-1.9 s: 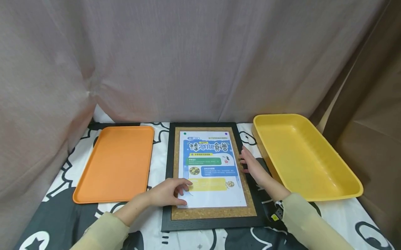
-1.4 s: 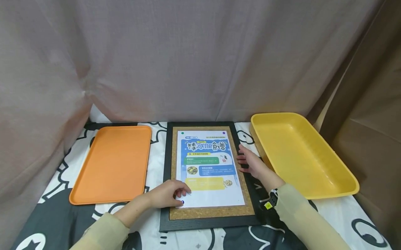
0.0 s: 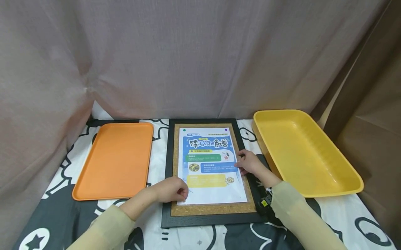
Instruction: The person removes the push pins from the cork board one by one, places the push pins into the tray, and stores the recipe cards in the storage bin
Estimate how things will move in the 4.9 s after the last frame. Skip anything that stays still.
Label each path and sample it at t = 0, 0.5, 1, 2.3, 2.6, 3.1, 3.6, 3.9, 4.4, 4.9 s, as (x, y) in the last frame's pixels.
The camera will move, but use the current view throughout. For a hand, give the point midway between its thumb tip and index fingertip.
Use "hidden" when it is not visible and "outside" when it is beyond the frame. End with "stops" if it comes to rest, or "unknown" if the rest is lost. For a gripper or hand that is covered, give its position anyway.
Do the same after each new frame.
blue push pin: hidden hidden hidden (148, 147) (142, 145) (135, 145) (134, 149) stops
left hand: (192, 199) (193, 198) (192, 183) (155, 147) (149, 144) (141, 144) (140, 147) (141, 148) (140, 148) (141, 130)

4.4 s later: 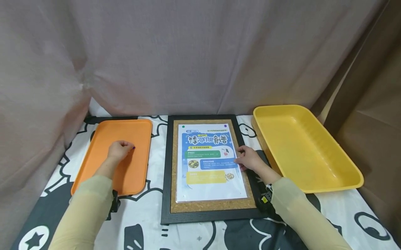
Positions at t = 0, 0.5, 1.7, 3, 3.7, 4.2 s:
left hand: (139, 145) (139, 127) (183, 120) (189, 127) stops

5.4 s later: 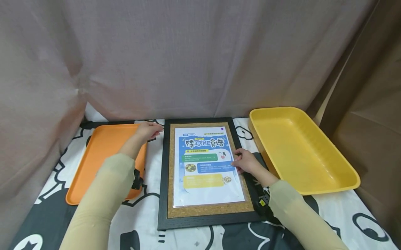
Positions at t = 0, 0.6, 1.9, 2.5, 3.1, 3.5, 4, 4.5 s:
green push pin: (162, 129) (153, 134) (135, 146) (128, 156) (127, 158) (127, 157) (127, 158) hidden
left hand: (169, 128) (161, 132) (143, 143) (136, 153) (135, 158) (134, 155) (151, 133) (172, 120)

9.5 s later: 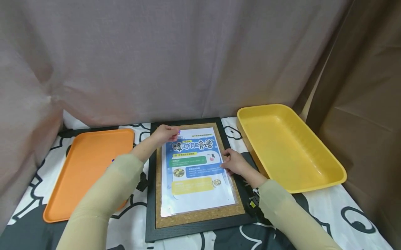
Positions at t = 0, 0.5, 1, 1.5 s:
purple push pin: (179, 132) (167, 137) (157, 141) (152, 145)
left hand: (186, 131) (174, 137) (164, 139) (160, 143)

